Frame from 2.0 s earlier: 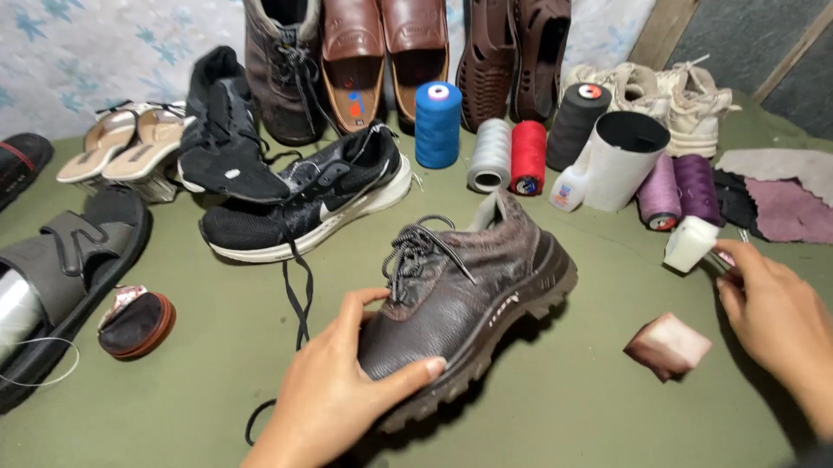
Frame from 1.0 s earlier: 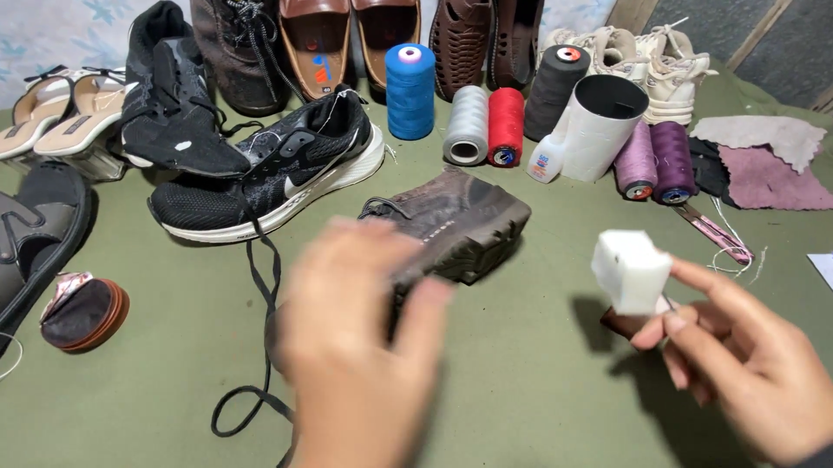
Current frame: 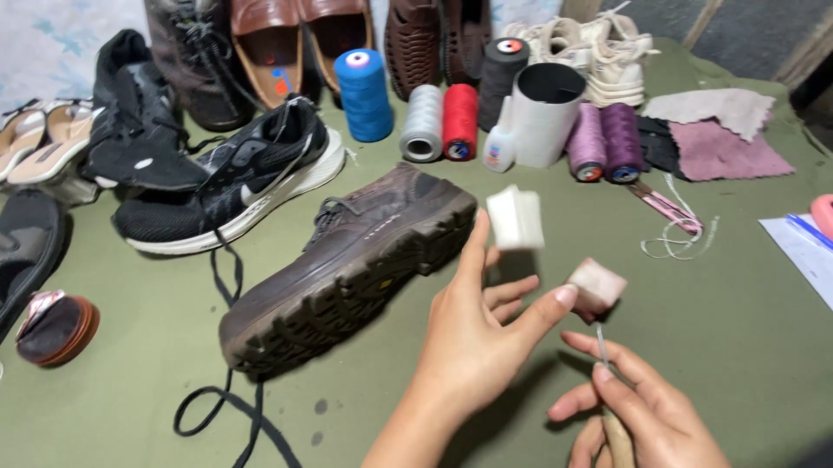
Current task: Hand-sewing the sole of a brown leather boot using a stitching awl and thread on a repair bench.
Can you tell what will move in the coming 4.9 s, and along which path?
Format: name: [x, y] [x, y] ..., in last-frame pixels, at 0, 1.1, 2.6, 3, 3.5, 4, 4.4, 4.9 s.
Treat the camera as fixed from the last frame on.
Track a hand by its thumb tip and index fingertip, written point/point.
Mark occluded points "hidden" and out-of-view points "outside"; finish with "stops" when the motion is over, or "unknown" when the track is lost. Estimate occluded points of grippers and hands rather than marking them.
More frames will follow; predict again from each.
brown leather boot: [351, 270] [365, 246] [365, 278] [364, 278] [368, 284] stops
wooden-handled stitching awl: [613, 419] [559, 419] [533, 407] [531, 407] [496, 364] [471, 367] [469, 363] [469, 359]
white wax block: [515, 218] [531, 172] stops
left hand: [566, 294]/[477, 215] [368, 305]/[314, 237] [392, 334]/[352, 252] [400, 325]/[348, 255] [397, 343]/[365, 242] stops
right hand: [598, 368]/[568, 335] [539, 408]/[555, 357] [514, 416]/[516, 355] [513, 415]/[515, 357] [487, 375]/[475, 333] [455, 373]/[449, 339] stops

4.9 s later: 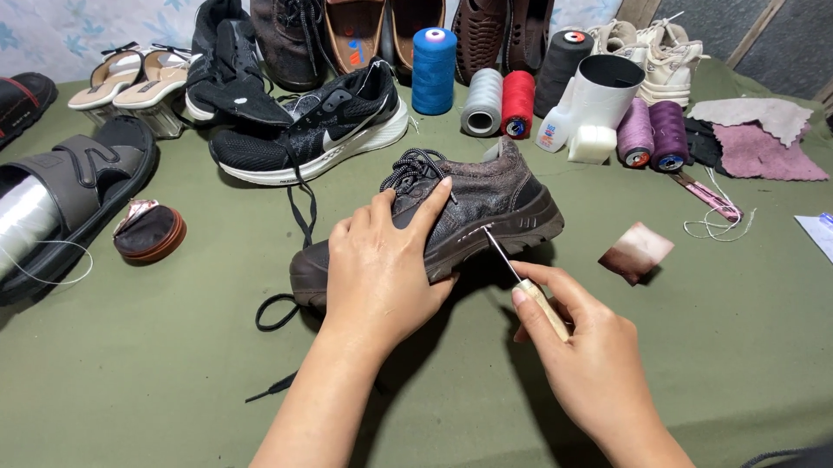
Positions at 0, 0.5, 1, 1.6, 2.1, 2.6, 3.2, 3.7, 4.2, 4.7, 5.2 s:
brown leather boot: [439, 225] [437, 223] [438, 222] [437, 222] [435, 219] [431, 210] [433, 209] [434, 214] [441, 223] stops
wooden-handled stitching awl: [532, 291] [517, 281] [514, 278] [516, 281] [504, 277] [487, 272] [480, 271] [476, 263] [498, 297] [500, 287] [509, 316]
left hand: [453, 278]/[446, 181] [452, 275]/[443, 179] [453, 275]/[442, 177] [451, 276]/[441, 177] [452, 271]/[440, 177] [438, 263]/[428, 173] [431, 262]/[425, 173] [437, 266]/[434, 180] [437, 274]/[443, 185] stops
right hand: [519, 296]/[509, 272] [515, 290]/[503, 265] [516, 285]/[500, 262] [525, 276]/[502, 262] [478, 275]/[494, 294] [464, 268]/[477, 286] [462, 266]/[471, 275] [463, 269]/[472, 272] [489, 301]/[482, 247] [496, 292]/[481, 244] [504, 283]/[477, 243]

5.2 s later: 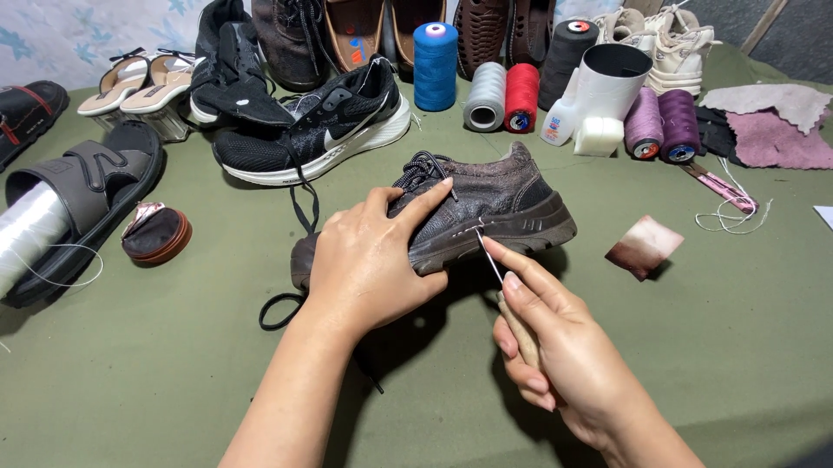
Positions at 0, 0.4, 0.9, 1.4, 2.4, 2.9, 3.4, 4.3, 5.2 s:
wooden-handled stitching awl: [512, 312] [519, 312] [506, 312] [498, 285] [489, 265] [491, 268] [493, 265] [511, 264] [495, 253]
left hand: [440, 274]/[448, 182] [441, 277]/[448, 181] [441, 276]/[449, 181] [440, 272]/[445, 181] [443, 264]/[439, 173] [444, 260]/[440, 172] [456, 267]/[444, 175] stops
right hand: [506, 279]/[479, 238] [518, 277]/[483, 237] [501, 280]/[481, 238] [489, 290]/[481, 238] [485, 278]/[484, 221] [482, 274]/[505, 206] [493, 278]/[519, 212] [513, 277]/[496, 228] [496, 267]/[492, 210]

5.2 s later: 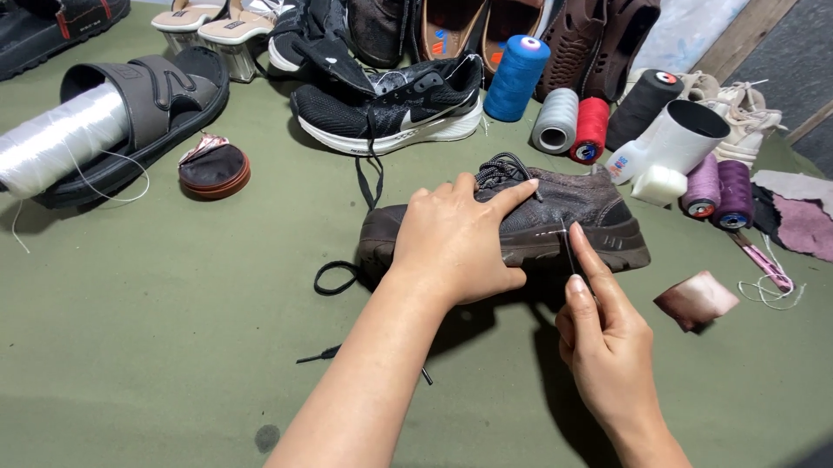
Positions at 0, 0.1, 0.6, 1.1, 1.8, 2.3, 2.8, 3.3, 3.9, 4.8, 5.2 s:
wooden-handled stitching awl: [573, 270] [573, 272] [576, 281] stops
right hand: [574, 284]/[578, 228] [574, 286]/[575, 231] [663, 258]/[677, 190] [584, 302]/[566, 249] [583, 301]/[563, 250] [585, 301]/[563, 253] [585, 300]/[562, 251] [585, 304]/[562, 254] [584, 303]/[560, 255] [585, 300]/[562, 252] [577, 301]/[559, 251]

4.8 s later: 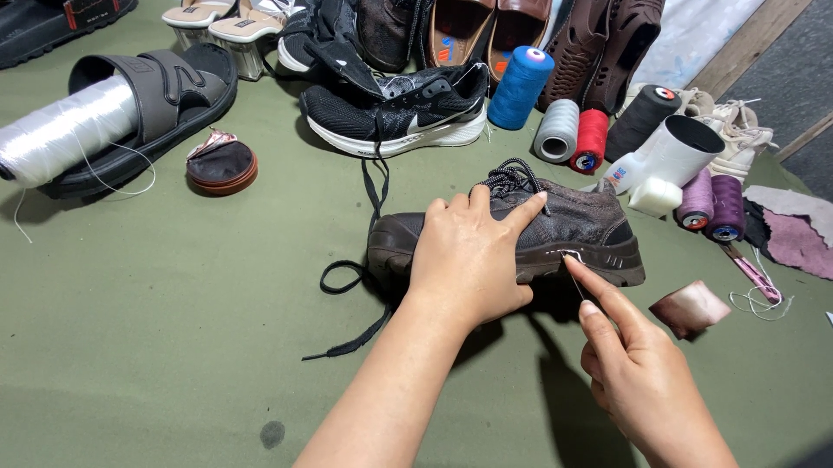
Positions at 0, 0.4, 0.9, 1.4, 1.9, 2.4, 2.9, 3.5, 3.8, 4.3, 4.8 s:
right hand: [586, 307]/[564, 260] [579, 308]/[561, 259] [567, 309]/[567, 258] [564, 310]/[565, 257] [574, 310]/[561, 259] [578, 308]/[562, 258] [576, 306]/[560, 258] [571, 310]/[568, 256] [570, 310]/[569, 257] [586, 317]/[571, 266] [581, 317]/[565, 262]

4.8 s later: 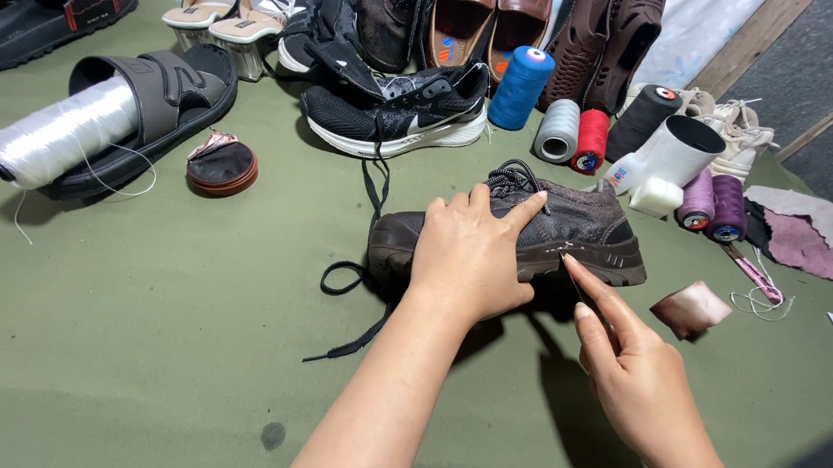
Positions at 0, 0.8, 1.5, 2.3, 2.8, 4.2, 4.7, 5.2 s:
wooden-handled stitching awl: [579, 298] [574, 297] [570, 292] [577, 309] [583, 311] [573, 321] [572, 316] [577, 314]
left hand: [531, 285]/[540, 194] [529, 286]/[540, 193] [531, 286]/[539, 193] [520, 286]/[538, 195] [516, 288]/[536, 194] stops
right hand: [582, 316]/[566, 261] [571, 305]/[579, 251] [564, 296]/[578, 239] [564, 300]/[573, 243] [568, 300]/[588, 241] [561, 320]/[552, 259] [562, 318]/[552, 259] [567, 312]/[554, 257]

